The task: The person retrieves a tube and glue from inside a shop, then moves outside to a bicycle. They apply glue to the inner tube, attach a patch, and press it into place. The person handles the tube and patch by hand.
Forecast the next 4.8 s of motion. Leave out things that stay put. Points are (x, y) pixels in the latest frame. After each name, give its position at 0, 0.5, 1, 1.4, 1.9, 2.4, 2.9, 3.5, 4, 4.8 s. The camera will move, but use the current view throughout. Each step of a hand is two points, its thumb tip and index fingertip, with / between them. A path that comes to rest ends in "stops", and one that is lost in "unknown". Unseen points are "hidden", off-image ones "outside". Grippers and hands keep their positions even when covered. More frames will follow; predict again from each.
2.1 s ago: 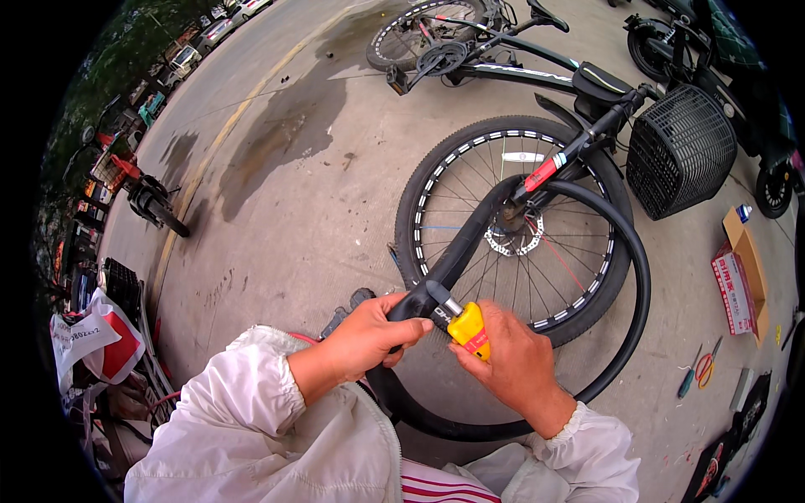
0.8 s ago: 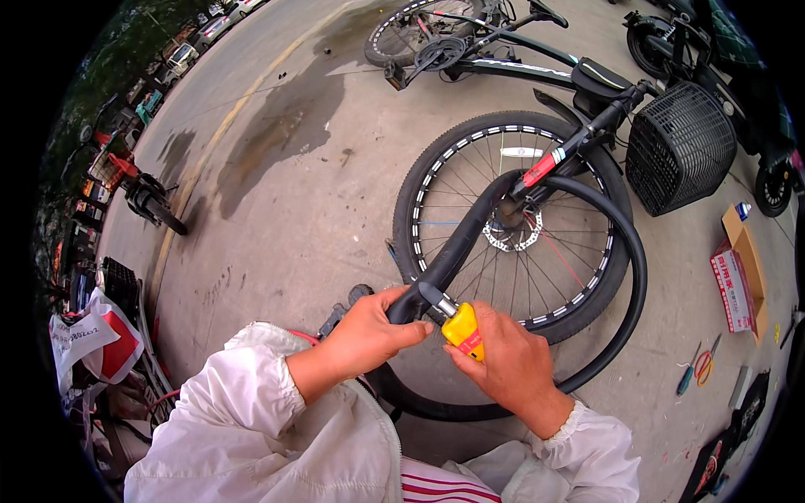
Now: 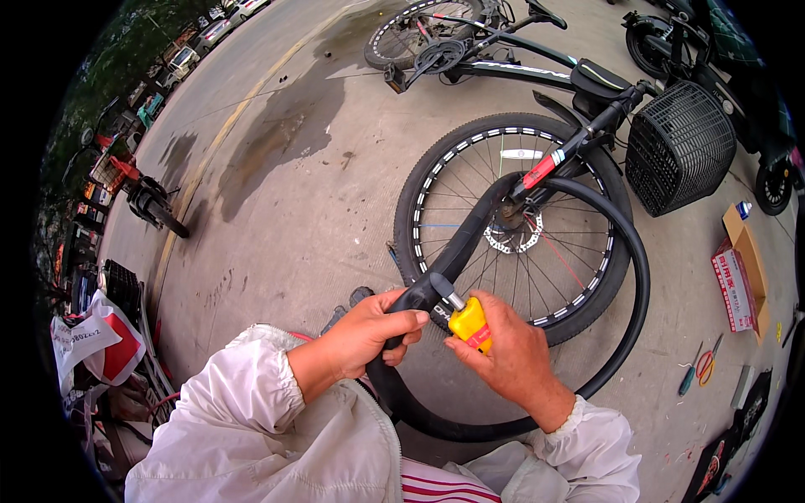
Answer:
yellow rotary grinder with gray tip: (469, 323) (461, 328) (463, 329) (482, 313) (474, 313) (465, 325) (473, 320) (461, 330) (473, 323) (475, 325)
left hand: (427, 316)/(423, 313) (429, 312)/(422, 315) (434, 322)/(429, 314) (429, 316)/(425, 301) (416, 301)/(432, 294) (408, 279)/(429, 306) (407, 277)/(435, 309) (407, 277)/(432, 309) (437, 316)/(442, 305) (440, 330)/(441, 296)
right hand: (451, 344)/(480, 293) (447, 350)/(474, 296) (452, 349)/(478, 298) (464, 332)/(492, 289) (458, 335)/(484, 288) (453, 347)/(477, 297) (456, 344)/(481, 295) (449, 353)/(474, 302) (461, 344)/(486, 296) (461, 344)/(487, 297)

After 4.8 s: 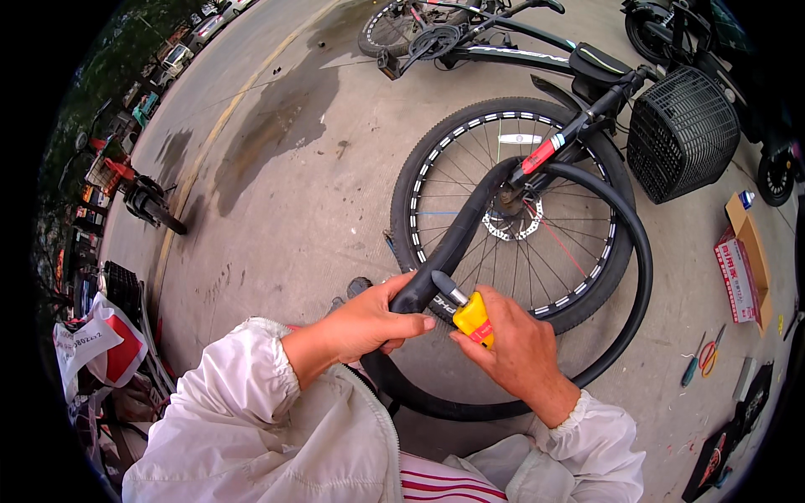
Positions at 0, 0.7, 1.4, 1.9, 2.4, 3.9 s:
yellow rotary grinder with gray tip: (473, 317) (463, 323) (467, 317) (468, 315) (472, 310) (458, 331)
right hand: (459, 337)/(484, 287) (453, 345)/(474, 293) (454, 343)/(476, 291) (455, 342)/(477, 291) (457, 337)/(481, 286) (446, 355)/(470, 299)

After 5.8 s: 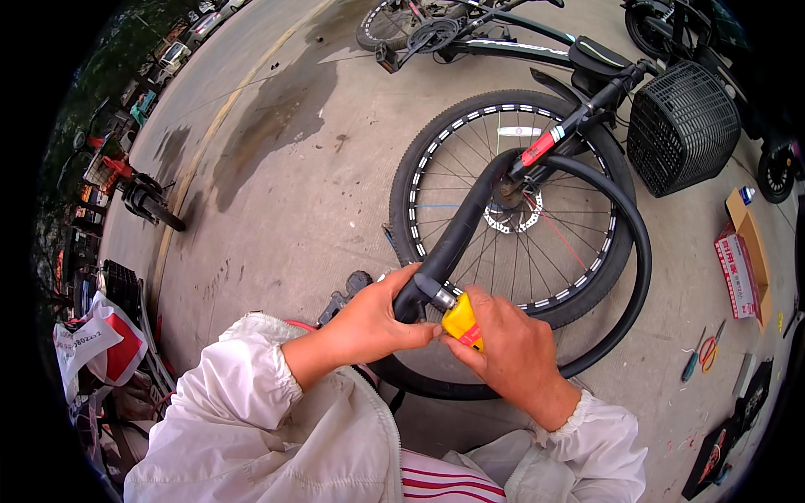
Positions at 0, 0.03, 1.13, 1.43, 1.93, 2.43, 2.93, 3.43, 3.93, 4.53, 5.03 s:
yellow rotary grinder with gray tip: (462, 319) (465, 314) (475, 308) (459, 322) (478, 301) (466, 312) (465, 313) (469, 307) (475, 301) (468, 307) (479, 302)
left hand: (439, 331)/(430, 272) (440, 331)/(431, 272) (438, 330)/(431, 273) (439, 330)/(427, 272) (431, 312)/(439, 273) (424, 302)/(438, 284) (400, 267)/(424, 293) (394, 257)/(420, 296) (396, 260)/(429, 294) (396, 260)/(423, 295) (396, 259)/(420, 294)
right hand: (453, 342)/(476, 287) (455, 338)/(478, 284) (458, 335)/(482, 282) (448, 345)/(471, 292) (460, 322)/(491, 269) (454, 332)/(480, 280) (451, 331)/(480, 277) (456, 330)/(484, 278) (458, 328)/(486, 275) (457, 329)/(485, 275) (463, 322)/(493, 271)

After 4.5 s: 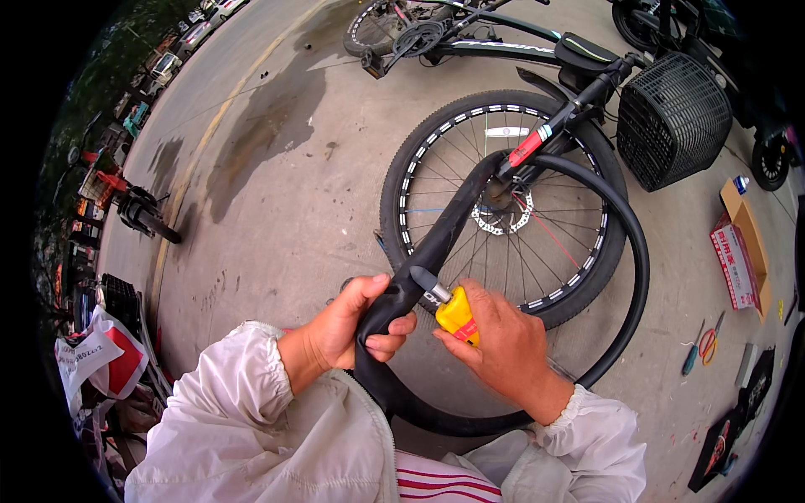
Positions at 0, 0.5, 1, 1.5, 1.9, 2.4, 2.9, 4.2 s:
left hand: (382, 269)/(410, 303) (382, 268)/(407, 302) (378, 269)/(411, 301) (381, 272)/(411, 304) (384, 273)/(415, 301) (387, 274)/(418, 301) (422, 320)/(428, 299) (425, 336)/(422, 288)

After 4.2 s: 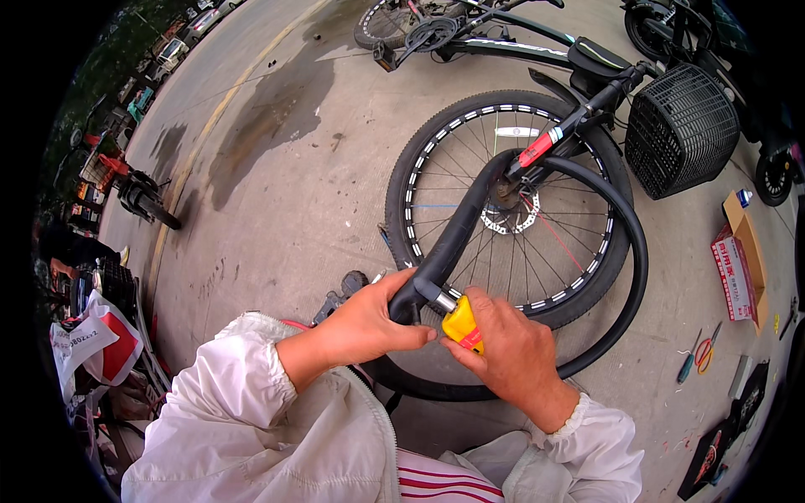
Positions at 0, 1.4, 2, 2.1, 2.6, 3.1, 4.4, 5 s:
yellow rotary grinder with gray tip: (462, 321) (468, 316) (459, 322) (458, 322) (457, 322) (465, 333) (457, 326) (475, 305)
left hand: (433, 332)/(430, 283) (430, 333)/(425, 279) (434, 334)/(426, 281) (433, 336)/(426, 283) (432, 331)/(430, 279) (424, 315)/(432, 285) (420, 311)/(434, 290) (412, 305)/(432, 289)

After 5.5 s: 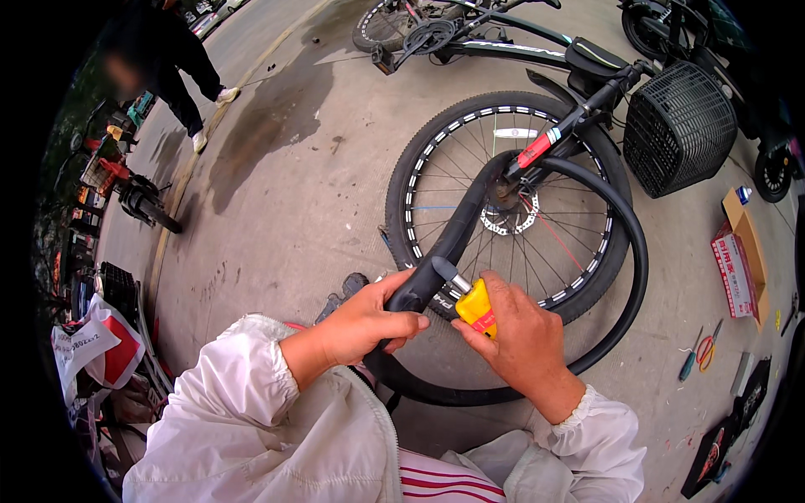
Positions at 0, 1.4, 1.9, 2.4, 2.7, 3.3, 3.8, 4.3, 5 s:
yellow rotary grinder with gray tip: (475, 306) (458, 320) (468, 314) (467, 315) (465, 315) (461, 319) (454, 325) (460, 319) (462, 313)
left hand: (428, 324)/(438, 285) (433, 329)/(426, 280) (432, 333)/(424, 278) (431, 333)/(423, 280) (431, 334)/(424, 281) (429, 330)/(423, 279) (429, 328)/(423, 277) (427, 328)/(419, 276) (396, 288)/(423, 283)
right hand: (462, 327)/(488, 276) (451, 346)/(470, 291) (463, 336)/(482, 285) (463, 336)/(482, 285) (458, 338)/(479, 285) (452, 343)/(473, 289) (450, 348)/(468, 292) (454, 340)/(475, 287) (446, 336)/(474, 283)

